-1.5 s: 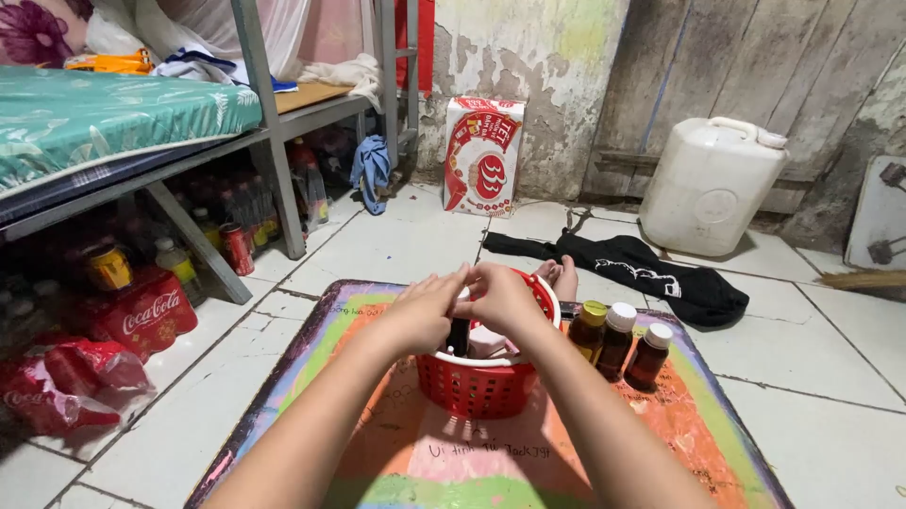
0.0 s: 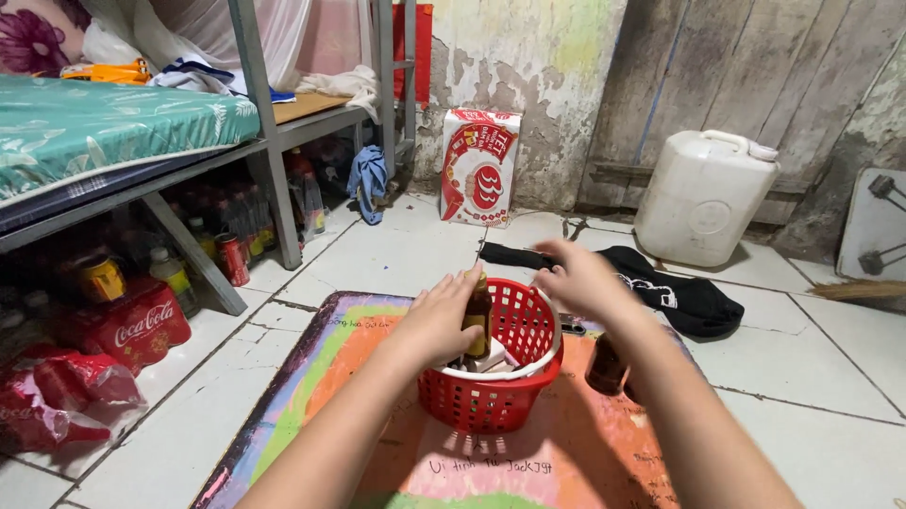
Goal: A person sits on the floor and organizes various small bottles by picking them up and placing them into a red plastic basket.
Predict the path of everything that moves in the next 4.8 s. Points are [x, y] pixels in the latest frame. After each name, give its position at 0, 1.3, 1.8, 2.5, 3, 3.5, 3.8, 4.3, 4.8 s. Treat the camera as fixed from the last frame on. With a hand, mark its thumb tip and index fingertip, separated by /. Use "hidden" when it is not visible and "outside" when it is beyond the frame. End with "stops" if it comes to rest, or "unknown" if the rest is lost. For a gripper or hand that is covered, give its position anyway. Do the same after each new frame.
brown bottle with yellow label and gold cap: [477, 318] [474, 316] [475, 316] [479, 311] [482, 308] [482, 308] [483, 319] [486, 338] [673, 355]
large dark bottle with white cap: [607, 363] [607, 363] [573, 339] [519, 300] [674, 367] [682, 377] [679, 378] [686, 371] [686, 371]
short amber bottle with white cap: [634, 392] [641, 374] [510, 328] [562, 310] [614, 291] [642, 349] [662, 390] stops
small dark bottle with white cap: hidden hidden hidden hidden [432, 338] [432, 338] [432, 338] [447, 348] [462, 357]
left hand: [478, 328]/[476, 264] [474, 337]/[474, 262] [462, 336]/[473, 263] [507, 342]/[493, 298] [625, 318]/[612, 272] [655, 383]/[654, 357] [541, 291]/[519, 252] [471, 321]/[456, 292] [477, 337]/[468, 307]
right hand: [542, 280]/[538, 254] [640, 368]/[628, 358] [509, 345]/[510, 308] [533, 299]/[530, 250] [671, 356]/[686, 325] [731, 349]/[686, 348] [736, 354]/[676, 346] [478, 317]/[457, 286] [694, 304]/[723, 269]

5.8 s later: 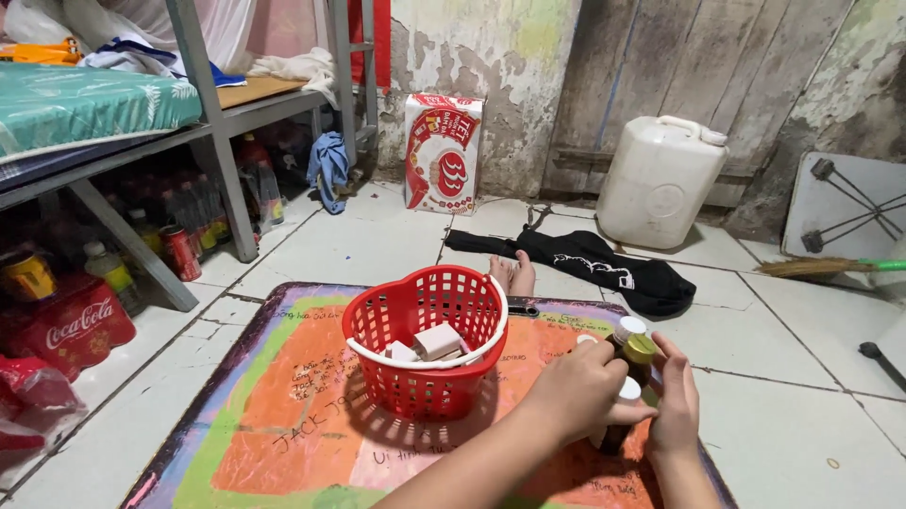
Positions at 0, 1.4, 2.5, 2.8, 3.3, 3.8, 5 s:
brown bottle with yellow label and gold cap: [636, 363] [601, 387] [601, 387] [601, 387] [601, 387] [601, 387] [461, 276]
short amber bottle with white cap: [586, 346] [586, 346] [586, 346] [586, 346] [565, 375] [428, 310] [406, 310]
slim dark bottle with purple label and white cap: [617, 416] [615, 419] [409, 315] [405, 335] hidden hidden hidden
left hand: [647, 407]/[613, 380] [413, 255]/[410, 249] [407, 313]/[394, 250] [411, 304]/[415, 281] [397, 302]/[408, 268] [407, 304]/[418, 266] [424, 327]/[422, 288]
right hand: [685, 357]/[653, 334] [603, 382]/[621, 383] [402, 292]/[407, 277] [413, 296]/[413, 298] [583, 362]/[566, 351] [444, 302]/[443, 255] [489, 257]/[508, 225]

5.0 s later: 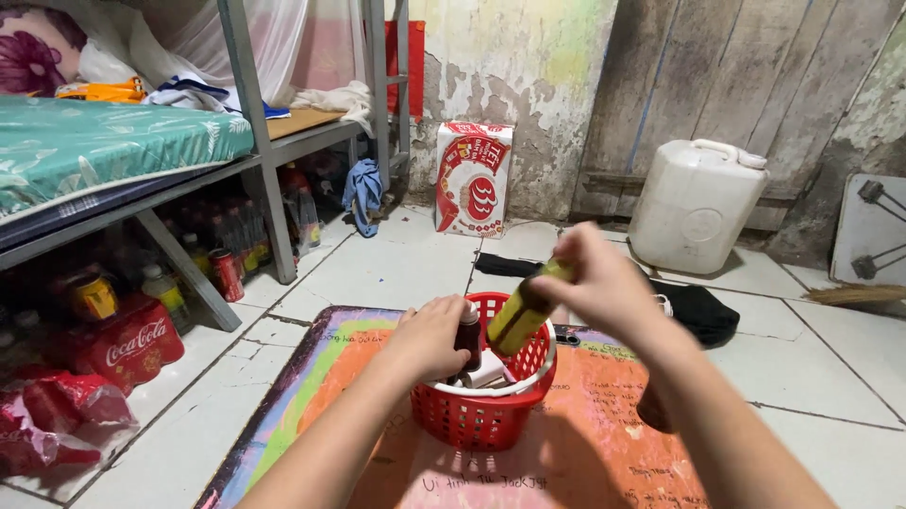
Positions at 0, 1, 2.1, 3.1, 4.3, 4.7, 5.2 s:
brown bottle with yellow label and gold cap: [527, 310] [490, 329] [490, 327] [593, 360] [587, 368] stops
large dark bottle with white cap: [655, 403] [657, 388] [488, 367] [488, 367] [527, 326] [661, 384] [623, 376]
left hand: [469, 353]/[466, 314] [492, 372]/[492, 300] [457, 321]/[469, 303] [463, 327]/[465, 303] [458, 326]/[441, 315] [451, 322]/[443, 313] [461, 326]/[449, 314]
right hand: [538, 287]/[556, 255] [665, 365]/[652, 348] [491, 314]/[485, 287] [593, 340]/[596, 307] [539, 338]/[545, 296] [668, 363]/[668, 345] [655, 364]/[652, 344]

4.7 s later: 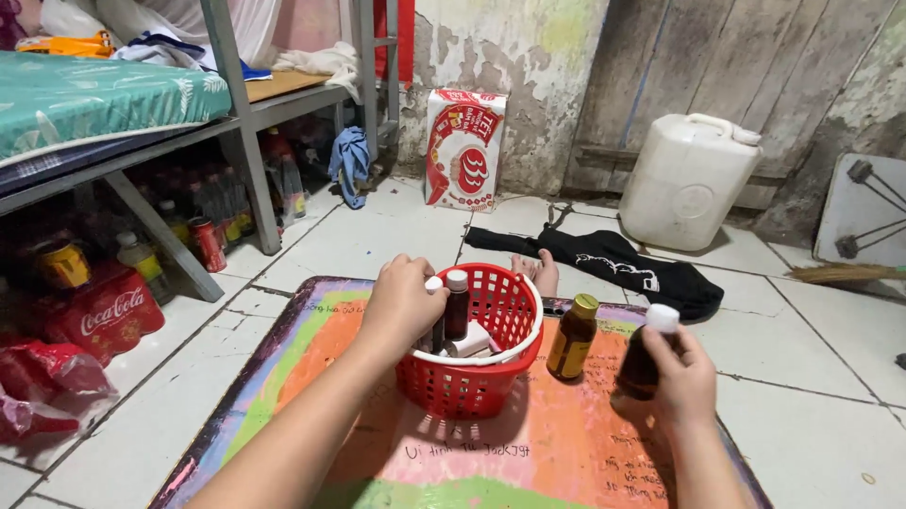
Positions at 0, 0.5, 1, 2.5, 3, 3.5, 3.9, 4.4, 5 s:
large dark bottle with white cap: [646, 355] [610, 349] hidden [627, 342] stops
short amber bottle with white cap: [456, 305] [456, 305] [456, 305] [457, 304] [578, 267] [627, 371] [644, 380] [669, 377] [669, 377]
slim dark bottle with purple label and white cap: [432, 314] [437, 317] [617, 351] [595, 368] [595, 368] [595, 368] [595, 368] [595, 368] [619, 385]
small dark bottle with white cap: hidden hidden [413, 326] hidden hidden hidden hidden [518, 276] hidden
left hand: [437, 291]/[429, 282] [447, 295]/[435, 284] [642, 337]/[603, 310] [441, 267]/[427, 264] [438, 289]/[425, 272] [436, 296]/[427, 267] [433, 314]/[415, 280] [516, 272]/[492, 262] [659, 385]/[625, 358]
right hand: [654, 335]/[655, 318] [641, 336]/[639, 316] [685, 336]/[657, 319] [465, 312]/[462, 272] [604, 263]/[626, 241] [616, 375]/[636, 339] [630, 367]/[657, 345] [686, 355]/[664, 346] [702, 361]/[664, 347]

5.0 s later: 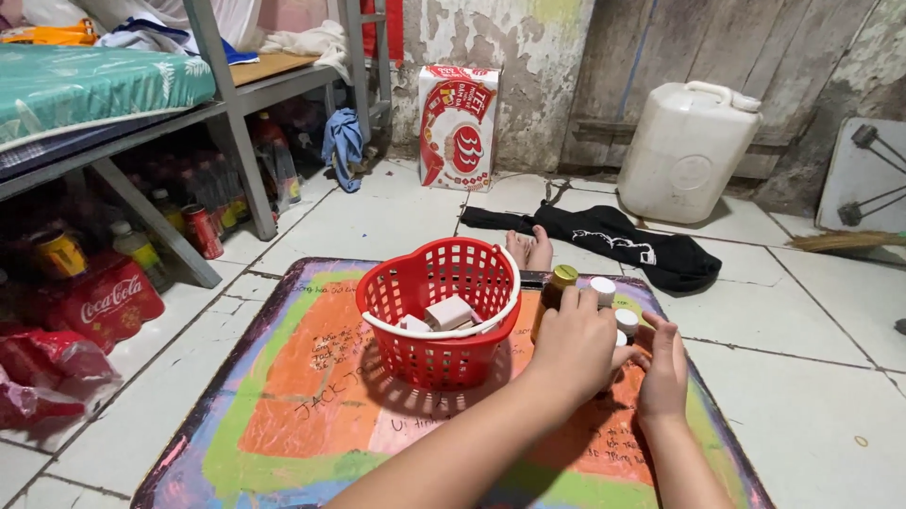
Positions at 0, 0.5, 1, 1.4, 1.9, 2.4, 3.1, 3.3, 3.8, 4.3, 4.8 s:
brown bottle with yellow label and gold cap: [555, 297] [555, 297] [555, 297] [555, 297] [555, 297] [555, 297] [555, 297] [555, 297] [555, 297] [555, 297] [526, 258]
large dark bottle with white cap: [600, 296] [600, 296] [600, 296] [600, 296] [600, 296] [600, 296] [607, 288] [564, 193] [438, 273] [430, 274] [440, 266]
short amber bottle with white cap: [624, 328] [624, 328] [624, 328] [624, 328] [624, 328] [624, 328] [619, 322] [569, 230] hidden hidden hidden
slim dark bottle with purple label and white cap: [589, 350] [608, 363] [600, 364] [594, 360] [431, 265] [413, 303] [415, 301] [413, 300] [416, 304] hidden hidden
small dark bottle with white cap: hidden hidden [443, 254] [387, 281] [386, 296] [384, 309] [386, 309] [385, 312] hidden hidden hidden
left hand: [633, 350]/[601, 325] [585, 344]/[584, 328] [434, 234]/[437, 233] [394, 255]/[390, 237] [405, 293]/[394, 257] [433, 267]/[417, 263] [416, 271]/[418, 255] [422, 274]/[427, 247] [428, 276]/[428, 228] [439, 285]/[437, 234] [441, 312]/[450, 224]
right hand: [675, 325]/[642, 314] [598, 347]/[608, 325] [597, 348]/[605, 326] [586, 349]/[598, 332] [429, 261]/[433, 239] [521, 248]/[532, 229] [637, 274]/[649, 265] [622, 186]/[632, 174] [449, 243]/[477, 236] [456, 244]/[467, 238] [548, 233]/[559, 222]

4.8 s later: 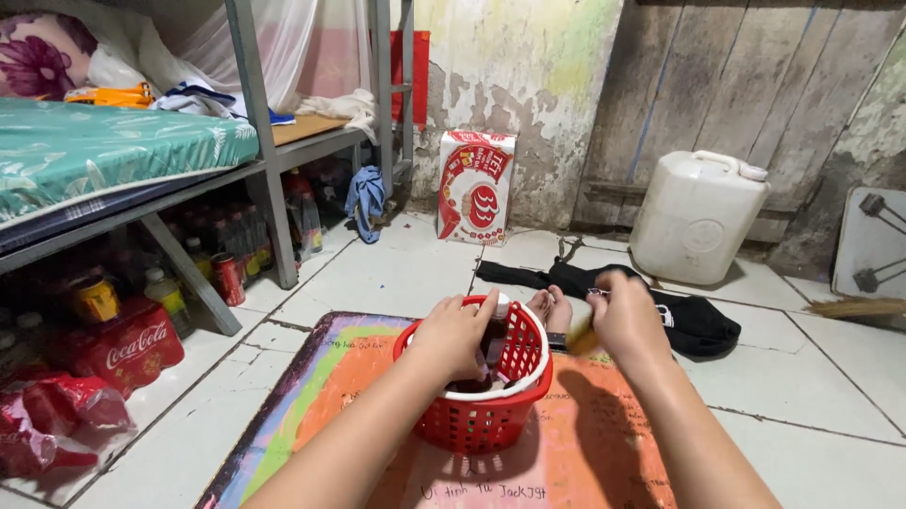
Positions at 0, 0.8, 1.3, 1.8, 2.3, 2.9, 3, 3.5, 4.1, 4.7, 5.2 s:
brown bottle with yellow label and gold cap: [585, 331] [508, 350] [517, 342] [517, 342] [517, 342] [517, 342] [517, 342] [517, 342] [527, 323] [685, 431] [680, 432]
large dark bottle with white cap: [494, 334] [502, 302] [507, 281] [663, 399] [682, 401] [681, 406] [681, 405] [685, 383] stops
short amber bottle with white cap: hidden hidden hidden [529, 298] [661, 401] [637, 412] stops
left hand: [481, 375]/[491, 287] [471, 360]/[488, 303] [502, 343]/[503, 279] [541, 308]/[547, 268] [660, 411]/[669, 385] [526, 303]/[509, 272] [490, 305]/[467, 282] [480, 331]/[468, 306] [468, 322]/[456, 313] [467, 311]/[467, 323] [445, 352]/[459, 316]
right hand: [587, 298]/[596, 287] [496, 310]/[489, 286] [518, 265]/[544, 236] [658, 377]/[683, 348] [719, 386]/[681, 376] [708, 382]/[674, 380] [708, 381]/[674, 380] [657, 339]/[661, 310] [556, 311]/[566, 273] [698, 409]/[726, 362] [698, 408]/[700, 367]

